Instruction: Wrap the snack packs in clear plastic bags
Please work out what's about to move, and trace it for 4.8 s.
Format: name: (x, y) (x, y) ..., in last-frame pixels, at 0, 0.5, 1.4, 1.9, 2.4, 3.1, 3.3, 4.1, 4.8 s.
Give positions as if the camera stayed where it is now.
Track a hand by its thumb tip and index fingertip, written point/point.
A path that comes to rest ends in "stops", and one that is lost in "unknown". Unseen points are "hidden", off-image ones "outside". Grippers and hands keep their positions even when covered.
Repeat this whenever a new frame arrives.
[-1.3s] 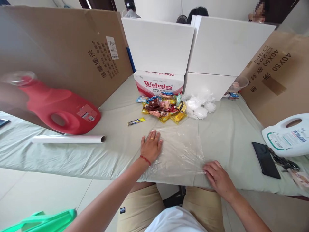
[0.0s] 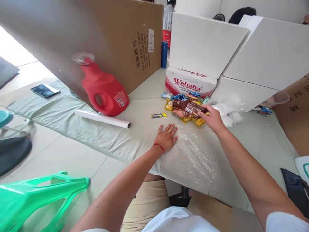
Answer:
dark brown snack pack: (196, 110) (231, 149) (231, 147) (220, 142) (187, 144) (189, 145) (188, 145) (191, 148) (191, 148)
dark brown snack pack: (180, 104) (180, 104) (180, 104) (180, 104) (180, 104) (180, 104) (180, 104) (176, 105) (194, 138)
right hand: (199, 112)/(199, 107) (240, 163)/(235, 155) (230, 151)/(239, 143) (219, 148)/(219, 138) (189, 151)/(189, 140) (192, 151)/(191, 142) (191, 152)/(191, 142) (176, 107)/(178, 103) (196, 143)/(192, 135)

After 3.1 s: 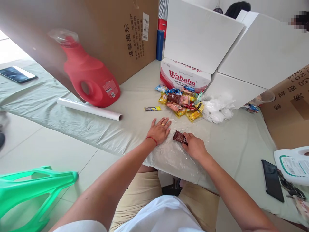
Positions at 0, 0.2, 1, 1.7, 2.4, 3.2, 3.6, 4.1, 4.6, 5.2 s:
clear plastic sheet: (181, 150) (181, 150) (181, 150) (181, 150) (181, 150) (183, 139) (184, 138) (185, 137) (185, 135) (187, 138)
dark brown snack pack: (174, 98) (174, 98) (170, 98) (186, 131) (185, 138) stops
left hand: (169, 128)/(172, 121) (170, 129)/(171, 121) (170, 129)/(171, 120) (169, 128)/(170, 120) (164, 132)/(169, 123) (156, 147)/(157, 148) (160, 149)/(169, 137) (164, 138)/(166, 138) (163, 127)/(162, 132) (181, 145)/(187, 146)
right hand: (184, 143)/(183, 135) (183, 144)/(183, 135) (169, 100)/(171, 96) (188, 135)/(184, 128) (195, 176)/(194, 164) (208, 151)/(205, 152) (208, 141)/(206, 142) (207, 138)/(206, 141) (206, 136)/(205, 139) (193, 125)/(189, 124)

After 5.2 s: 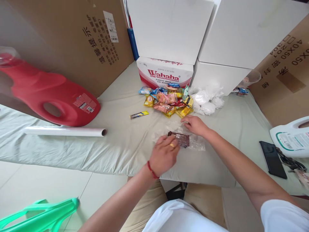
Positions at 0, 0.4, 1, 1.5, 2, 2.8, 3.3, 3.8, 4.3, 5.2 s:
dark brown snack pack: (180, 141) (178, 141) (176, 141) (176, 140) (176, 140) (179, 140) (180, 141) (181, 141) (175, 141) (173, 142)
dark brown snack pack: (180, 139) (178, 138) (177, 138) (177, 138) (176, 138) (179, 137) (181, 138) (181, 138) (175, 138) (173, 139)
left hand: (173, 149)/(181, 148) (162, 130)/(158, 122) (160, 130)/(157, 137) (162, 130)/(159, 135) (162, 129)/(159, 133) (174, 145)/(181, 141) (175, 140)/(179, 138) (176, 141)/(180, 139) (168, 144)/(178, 138) unknown
right hand: (185, 123)/(181, 122) (182, 117)/(181, 121) (175, 135)/(176, 136) (175, 132)/(172, 133) (175, 132)/(171, 133) (177, 130)/(176, 131) (176, 122)/(174, 121) (177, 123)/(177, 125) (178, 139)/(175, 140) (176, 147)/(171, 145)

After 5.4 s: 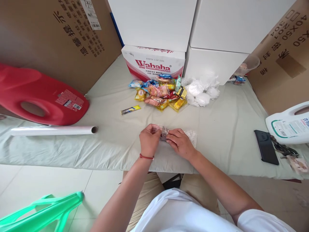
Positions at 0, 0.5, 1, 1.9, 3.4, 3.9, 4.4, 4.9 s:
clear plastic sheet: (170, 135) (177, 138) (174, 139) (176, 138) (246, 92) (246, 82) hidden hidden
dark brown snack pack: (168, 137) (175, 140) (173, 140) (175, 136) (246, 94) (246, 83) hidden hidden
dark brown snack pack: (168, 134) (175, 137) (173, 137) (176, 134) (247, 91) (246, 82) hidden hidden
clear plastic bag: hidden hidden hidden hidden hidden hidden (210, 78) (192, 85)
left hand: (162, 129)/(160, 129) (170, 133)/(166, 131) (172, 136)/(164, 135) (173, 140)/(168, 136) unknown
right hand: (168, 141)/(163, 139) (184, 135)/(186, 131) (188, 142)/(184, 135) (180, 139)/(180, 143) (247, 90)/(249, 91) (249, 82)/(254, 82) (222, 73)/(220, 74) (192, 71)/(192, 71)

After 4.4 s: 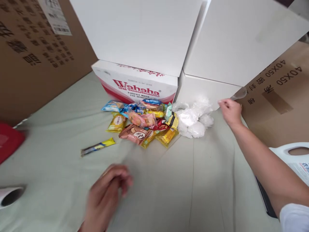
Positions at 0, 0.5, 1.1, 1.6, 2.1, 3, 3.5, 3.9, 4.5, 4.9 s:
clear plastic bag: (205, 106) (186, 114) (167, 155) (170, 154) (167, 152) (166, 154) (166, 158) (172, 166) (169, 167) (172, 173)
right hand: (219, 104)/(216, 104) (188, 102)/(187, 101) (173, 153)/(174, 147) (174, 157)/(175, 154) (209, 118)/(212, 110) (166, 163)/(165, 161) (166, 163)/(167, 162) (185, 173)/(187, 175) (162, 190)/(173, 168) (185, 184)/(188, 178)

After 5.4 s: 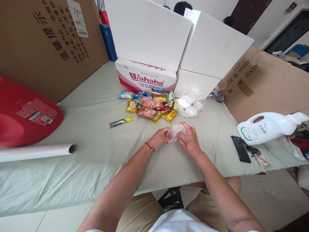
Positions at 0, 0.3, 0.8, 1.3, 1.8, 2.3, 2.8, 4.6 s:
clear plastic bag: (177, 131) (177, 136) (171, 132) (167, 137) (172, 137) (171, 137) (176, 140) (166, 132)
left hand: (175, 139)/(170, 137) (173, 134)/(168, 134) (164, 124)/(160, 130) (159, 123)/(158, 129) (161, 123)/(161, 130) (161, 124)/(160, 132) (161, 121)/(159, 127) unknown
right hand: (178, 137)/(175, 136) (185, 136)/(184, 138) (176, 137)/(178, 137) (171, 145)/(174, 138) (182, 139)/(184, 141) (169, 142)/(172, 149) (198, 147)/(199, 149) (172, 135)/(174, 137)

